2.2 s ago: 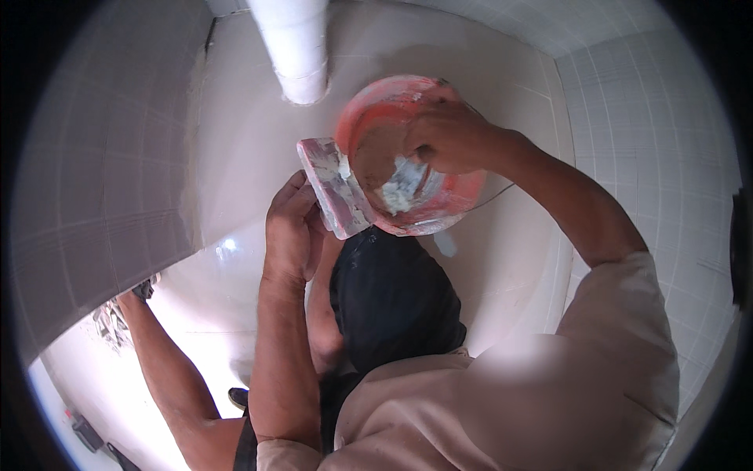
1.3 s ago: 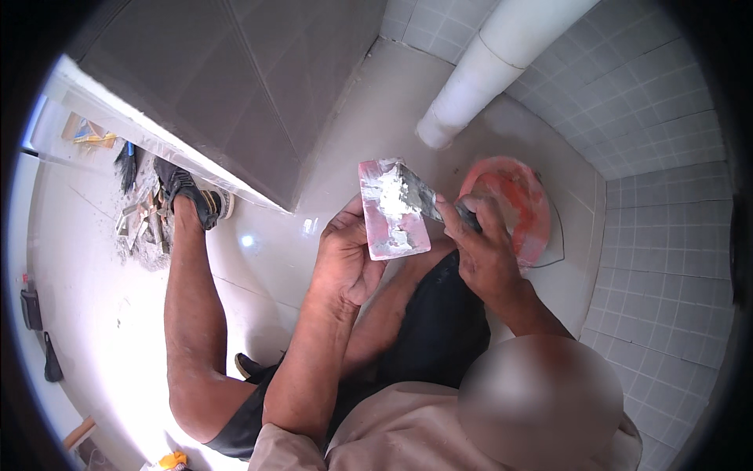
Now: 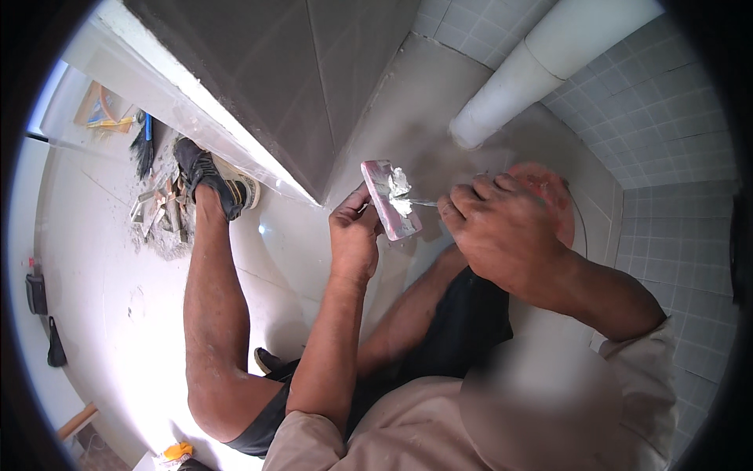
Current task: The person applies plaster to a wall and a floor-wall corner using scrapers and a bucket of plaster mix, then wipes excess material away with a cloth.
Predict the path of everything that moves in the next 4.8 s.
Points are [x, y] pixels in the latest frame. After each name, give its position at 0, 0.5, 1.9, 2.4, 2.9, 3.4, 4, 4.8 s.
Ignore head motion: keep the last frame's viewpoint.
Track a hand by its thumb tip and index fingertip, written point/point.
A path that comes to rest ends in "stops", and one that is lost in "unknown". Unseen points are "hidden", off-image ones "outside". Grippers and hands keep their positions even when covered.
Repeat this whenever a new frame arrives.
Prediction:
pink rectangular grout float: [391, 200] [392, 204] [372, 253] [371, 253] [373, 254] [367, 253] [371, 255] [365, 254]
green-handled putty knife: [438, 204] [436, 189] [402, 52] [403, 54] [415, 57] [397, 68] [410, 61] [400, 74]
left hand: [382, 203]/[383, 179] [380, 209]/[383, 185] [368, 253]/[382, 240] stops
right hand: [470, 224]/[458, 202] [466, 199]/[461, 192] [402, 68]/[407, 62] [393, 66]/[399, 58] [412, 68]/[417, 60] [393, 80]/[398, 70] [414, 73]/[415, 63] [398, 85]/[403, 76]

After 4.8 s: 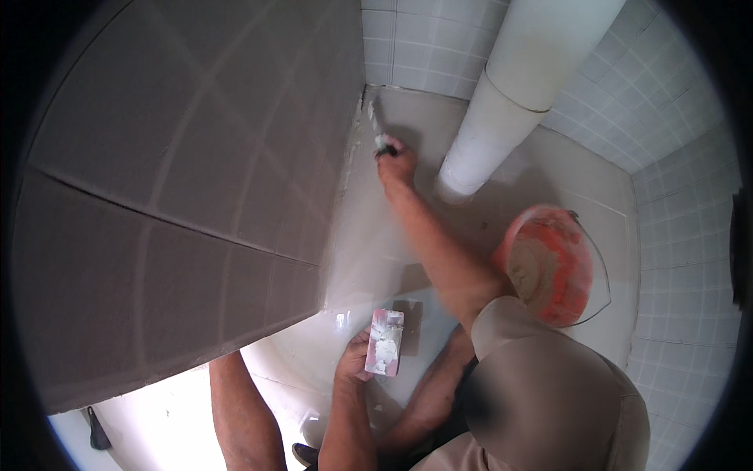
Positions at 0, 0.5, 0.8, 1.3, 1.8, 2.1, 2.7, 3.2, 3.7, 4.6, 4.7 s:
pink rectangular grout float: [385, 341] [390, 341] [378, 338] [379, 311] [387, 314] [403, 312] [395, 321] [397, 319] [397, 322] [398, 320] [404, 318]
green-handled putty knife: [379, 134] [382, 128] [372, 172] [453, 317] [442, 275] [400, 134] [364, 103] [384, 107] [371, 105] [369, 106] [376, 102]
left hand: [383, 343]/[395, 323] [384, 342]/[396, 321] [376, 333]/[387, 316] [370, 313]/[367, 288] [378, 315]/[384, 295] [383, 320]/[387, 301] [380, 328]/[384, 307] [383, 327]/[387, 307] [382, 327]/[384, 307] [384, 323]/[387, 305] [388, 322]/[391, 304]
right hand: [380, 147]/[383, 135] [387, 142]/[385, 128] [397, 183]/[391, 170] [473, 323]/[464, 311] [460, 282]/[451, 269] [389, 154]/[395, 144] [355, 126]/[367, 109] [375, 124]/[383, 110] [368, 122]/[369, 107] [367, 118]/[368, 107] [371, 117]/[373, 105]

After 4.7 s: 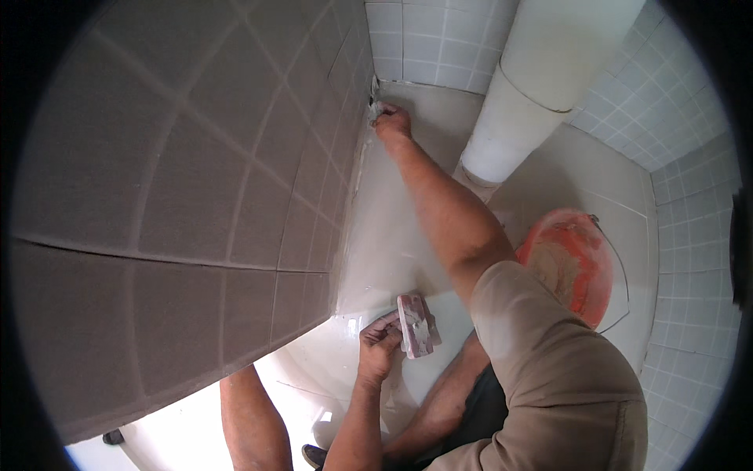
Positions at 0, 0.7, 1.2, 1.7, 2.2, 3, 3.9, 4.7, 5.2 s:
pink rectangular grout float: [415, 326] [402, 320] [399, 335] [385, 374] [376, 403] [368, 417] [339, 406] [372, 395] [393, 361]
green-handled putty knife: [375, 105] [457, 301] [448, 370] [445, 404] [435, 422] [427, 426] [413, 428] [434, 419] [414, 194]
left hand: [399, 331]/[402, 312] [392, 325]/[394, 299] [389, 339]/[387, 319] [374, 379]/[374, 358] [364, 413]/[367, 388] [348, 423]/[356, 399] [332, 415]/[332, 392] [357, 396]/[357, 377] [384, 361]/[386, 348]
right hand: [371, 121]/[372, 108] [485, 312]/[469, 292] [499, 372]/[467, 367] [488, 405]/[460, 401] [475, 434]/[446, 426] [465, 435]/[442, 419] [458, 434]/[426, 437] [463, 419]/[440, 408] [431, 199]/[431, 194]

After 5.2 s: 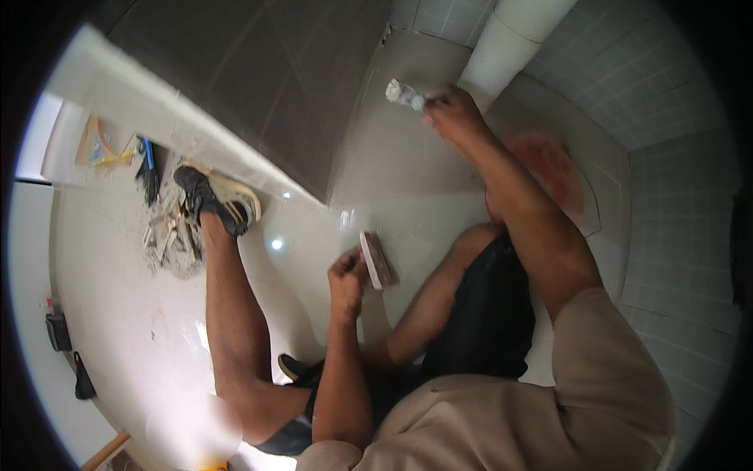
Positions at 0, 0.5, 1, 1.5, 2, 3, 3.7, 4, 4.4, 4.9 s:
pink rectangular grout float: [374, 259] [380, 271] stops
green-handled putty knife: [414, 100] [392, 35] [389, 16] [410, 41] [403, 40] [402, 41] [396, 54] [412, 52] [392, 39] [400, 44]
left hand: [365, 256]/[368, 246] [366, 273]/[368, 261] stops
right hand: [429, 106]/[428, 104] [395, 21]/[401, 25] [401, 6]/[408, 9] [409, 53]/[417, 46] [406, 51]/[404, 42] [409, 50]/[406, 39] [403, 68]/[397, 54] [402, 66]/[402, 53] [387, 51]/[386, 47] [398, 51]/[402, 42]

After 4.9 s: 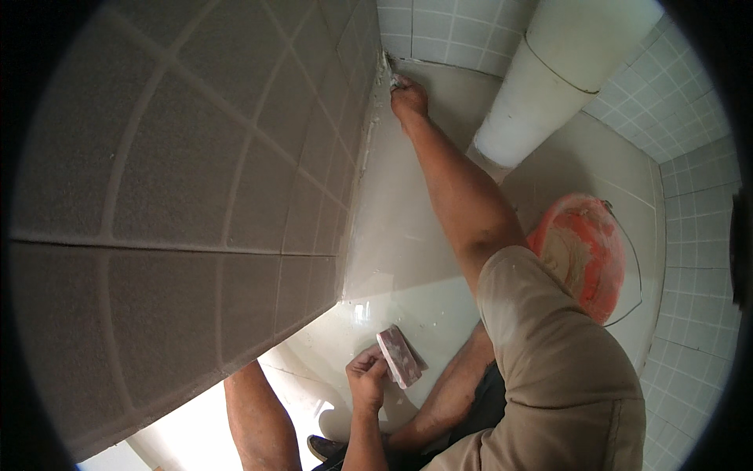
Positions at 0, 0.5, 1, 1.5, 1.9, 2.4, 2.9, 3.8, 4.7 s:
green-handled putty knife: [394, 78] [380, 101] [386, 82] [397, 70] [383, 92] [393, 114] [373, 127] [397, 73] [385, 106]
right hand: [394, 87]/[396, 74] [380, 110]/[383, 100] [396, 89]/[395, 81] [399, 78]/[397, 72] [388, 100]/[386, 91] [394, 124]/[391, 115] [372, 130]/[372, 117] [403, 84]/[402, 77] [388, 114]/[385, 107]

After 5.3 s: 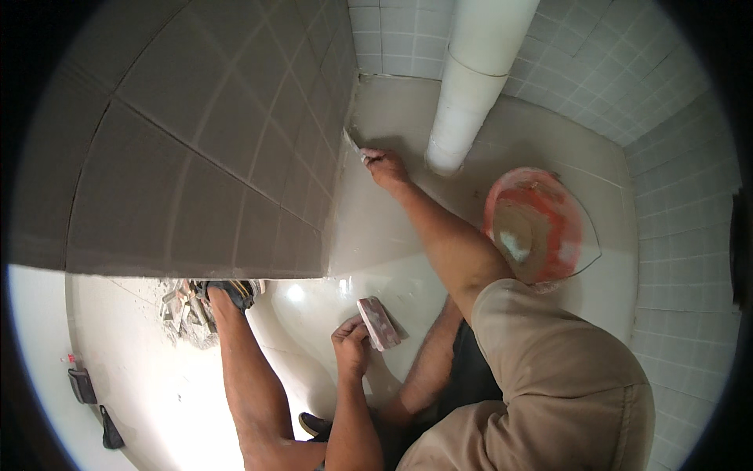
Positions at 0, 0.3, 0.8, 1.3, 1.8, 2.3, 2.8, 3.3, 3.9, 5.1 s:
pink rectangular grout float: [378, 323] [366, 316] [348, 314] [332, 336] [364, 336] [388, 325] [388, 332] stops
green-handled putty knife: [359, 151] [374, 216] [380, 314] [422, 351] [428, 328] [382, 98] [367, 79] [353, 79] [374, 105] [372, 98]
left hand: [368, 324]/[372, 314] [358, 322]/[361, 306] [339, 322]/[340, 302] [325, 338]/[316, 315] [356, 332]/[358, 319] [373, 331]/[376, 316] [376, 338]/[378, 323] stops
right hand: [368, 158]/[365, 151] [381, 225]/[371, 214] [419, 320]/[390, 315] [445, 358]/[431, 332] [448, 328]/[437, 314] [386, 96]/[392, 101] [366, 72]/[371, 74] [359, 67]/[366, 66] [380, 117]/[379, 103] [369, 114]/[374, 98]

